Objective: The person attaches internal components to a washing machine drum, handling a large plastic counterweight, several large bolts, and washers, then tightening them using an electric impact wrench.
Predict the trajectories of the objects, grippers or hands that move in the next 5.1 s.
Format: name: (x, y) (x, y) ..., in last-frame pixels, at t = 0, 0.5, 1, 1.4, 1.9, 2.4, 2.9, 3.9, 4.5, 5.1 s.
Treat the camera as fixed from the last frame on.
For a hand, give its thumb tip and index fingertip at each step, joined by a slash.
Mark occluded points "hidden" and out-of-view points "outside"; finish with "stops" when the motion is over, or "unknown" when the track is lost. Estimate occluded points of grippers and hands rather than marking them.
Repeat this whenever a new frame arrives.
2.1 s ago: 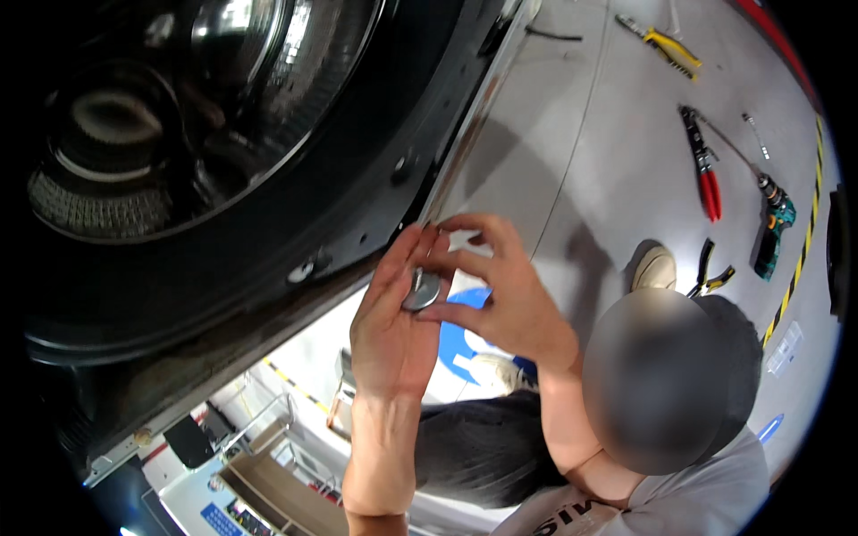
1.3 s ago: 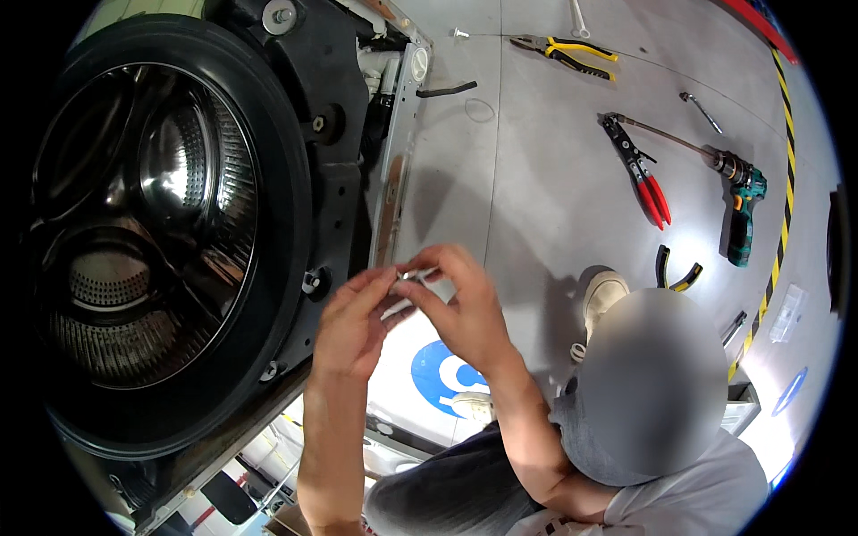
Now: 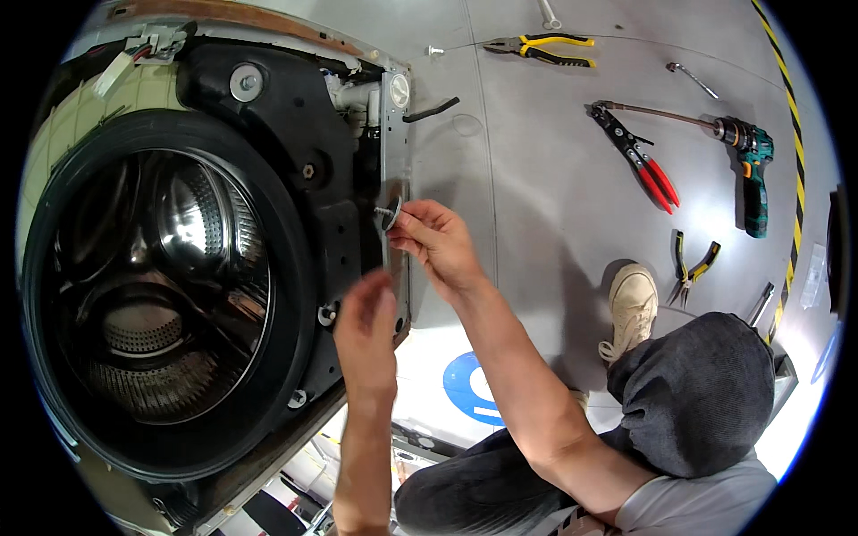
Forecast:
steel bolt with large washer: (390, 213) (343, 171) (320, 171) (314, 173) (313, 171) (312, 171) (314, 171) (313, 160) (314, 173) (314, 173)
teal impact wrench with long socket extension: hidden hidden hidden hidden hidden hidden hidden hidden (743, 387) (683, 394)
left hand: (392, 297)/(389, 278) (475, 399)/(473, 380) (439, 377)/(438, 369) (436, 375)/(435, 363) (435, 377)/(430, 359) (432, 377)/(430, 352) (429, 376)/(427, 351) (403, 370)/(406, 349) (509, 307)/(506, 279) (551, 290)/(555, 260)
right hand: (405, 213)/(399, 210) (352, 175)/(351, 173) (331, 178)/(337, 170) (326, 177)/(334, 175) (322, 180)/(333, 179) (320, 180)/(331, 180) (323, 177)/(333, 179) (312, 176)/(324, 182) outside (692, 377)/(702, 387)

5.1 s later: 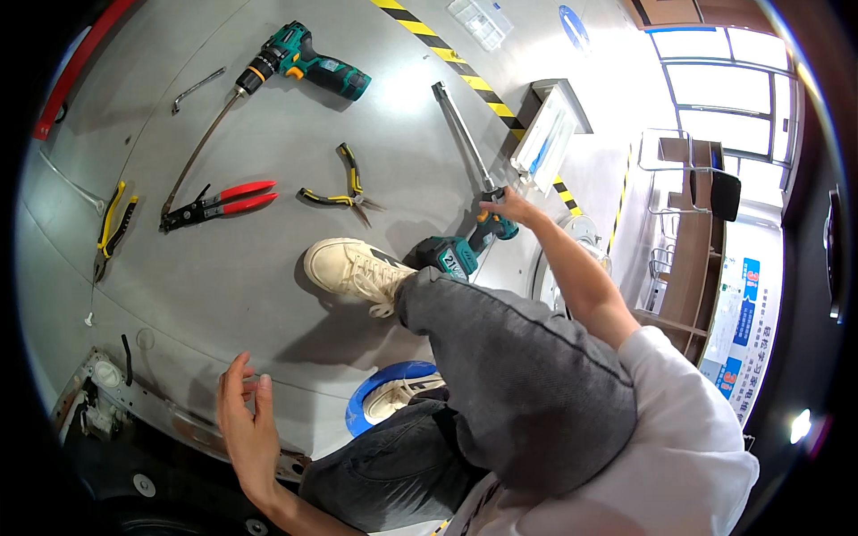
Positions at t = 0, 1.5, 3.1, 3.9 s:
teal impact wrench with long socket extension: (491, 222) (177, 496) (166, 448) outside
left hand: (261, 382)/(244, 360) (195, 453)/(189, 406) (100, 389)/(115, 349) (111, 370)/(135, 316)
right hand: (481, 206)/(502, 194) (233, 306)/(191, 297) (244, 277)/(211, 264) (251, 293)/(223, 263)

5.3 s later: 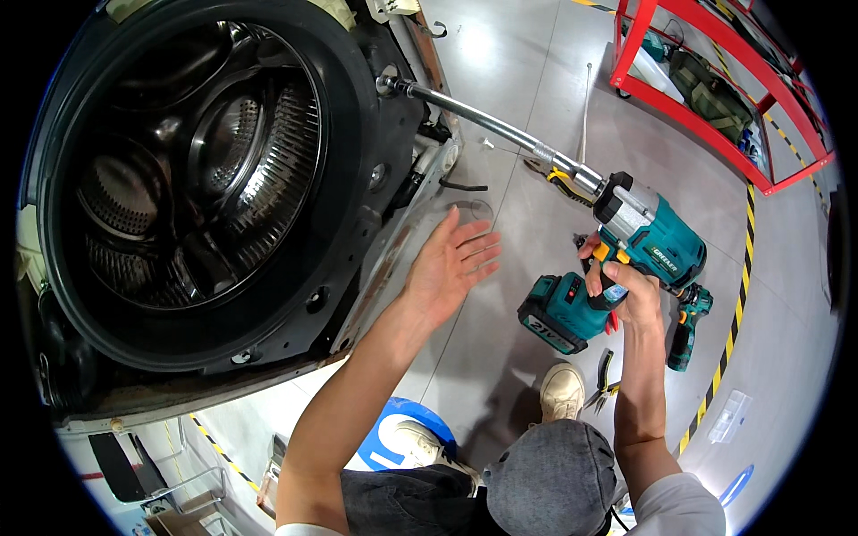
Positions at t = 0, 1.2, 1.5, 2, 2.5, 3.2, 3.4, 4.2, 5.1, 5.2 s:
teal impact wrench with long socket extension: (630, 239) (626, 230) (632, 223) (629, 229) (636, 207) (641, 201) (629, 231) (632, 203) stops
left hand: (451, 210)/(488, 227) (392, 200)/(414, 210) (379, 209)/(386, 211) (382, 215)/(393, 213) (382, 217)/(395, 212) (381, 217)/(393, 216) (385, 216)/(395, 216) stops
right hand: (611, 267)/(599, 226) (598, 253)/(589, 232) (603, 248)/(595, 225) (602, 247)/(599, 222) (611, 234)/(604, 221) (626, 225)/(597, 213) (596, 262)/(586, 226) (607, 236)/(596, 215) (614, 229)/(595, 195) (619, 227)/(596, 202)

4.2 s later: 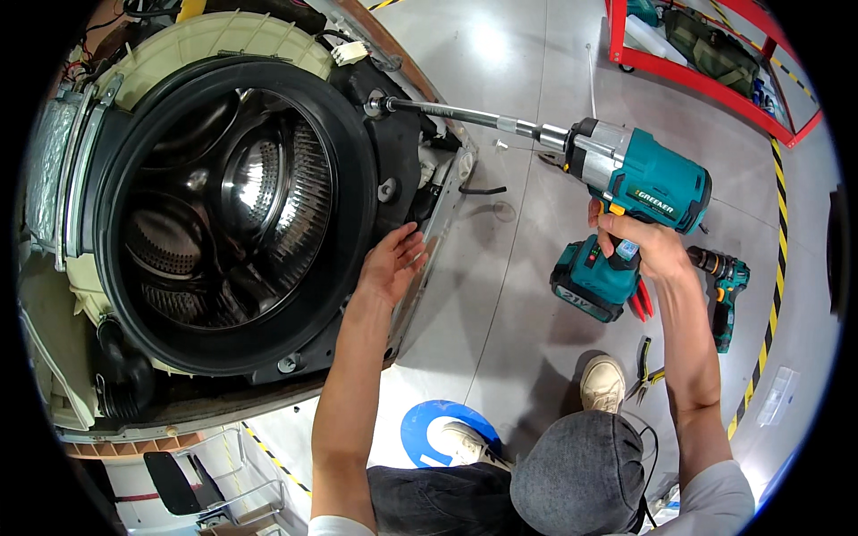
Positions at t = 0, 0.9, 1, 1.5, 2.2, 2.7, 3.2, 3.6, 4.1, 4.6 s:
teal impact wrench with long socket extension: (626, 184) (626, 177) (633, 178) (638, 197) (600, 276) (600, 280) (596, 284) (595, 285) (594, 286) (593, 279)
left hand: (401, 229)/(413, 228) (400, 226)/(410, 225) (401, 226)/(411, 225) (402, 226)/(414, 224) (444, 220)/(455, 218) (447, 222)/(454, 215) (443, 246)/(452, 239) (421, 253)/(429, 250) (415, 249)/(423, 246) (414, 247)/(423, 245)
right hand: (604, 223)/(592, 203) (613, 214)/(591, 182) (620, 211)/(597, 188) (629, 233)/(603, 201) (589, 309)/(568, 285) (585, 313)/(566, 289) (572, 314)/(563, 289) (571, 312)/(566, 298) (568, 311)/(566, 302) (571, 308)/(564, 290)

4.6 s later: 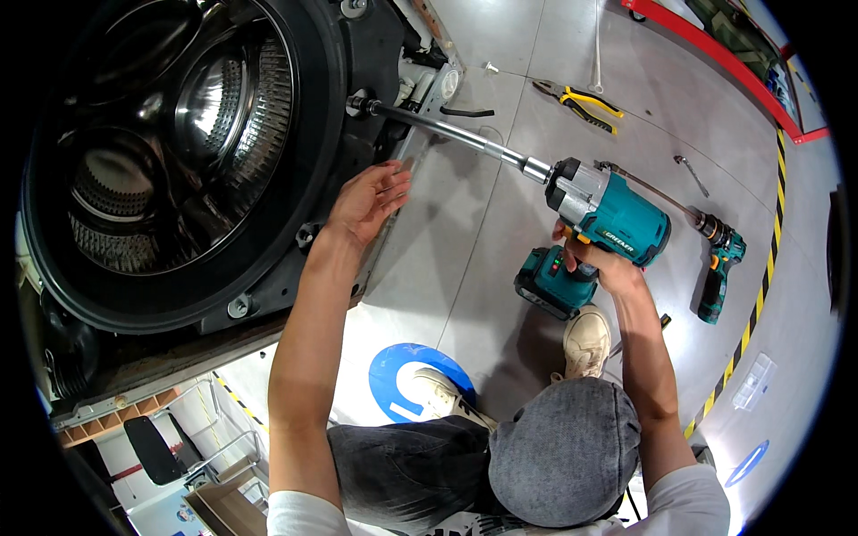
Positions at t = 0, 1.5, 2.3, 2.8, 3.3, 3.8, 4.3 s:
teal impact wrench with long socket extension: (598, 218) (603, 277) (620, 292) (577, 290) (533, 322) (522, 336) (521, 360)
left hand: (389, 168)/(398, 167) (380, 164)/(384, 167) (581, 293)/(589, 232) (355, 224)/(362, 214) (338, 231)/(346, 225) (330, 232)/(340, 225) (324, 236)/(339, 222)
right hand: (571, 249)/(564, 227) (593, 311)/(571, 288) (655, 282)/(624, 270) (601, 303)/(588, 282) (557, 335)/(547, 301) (544, 348)/(538, 314) (551, 352)/(546, 329)

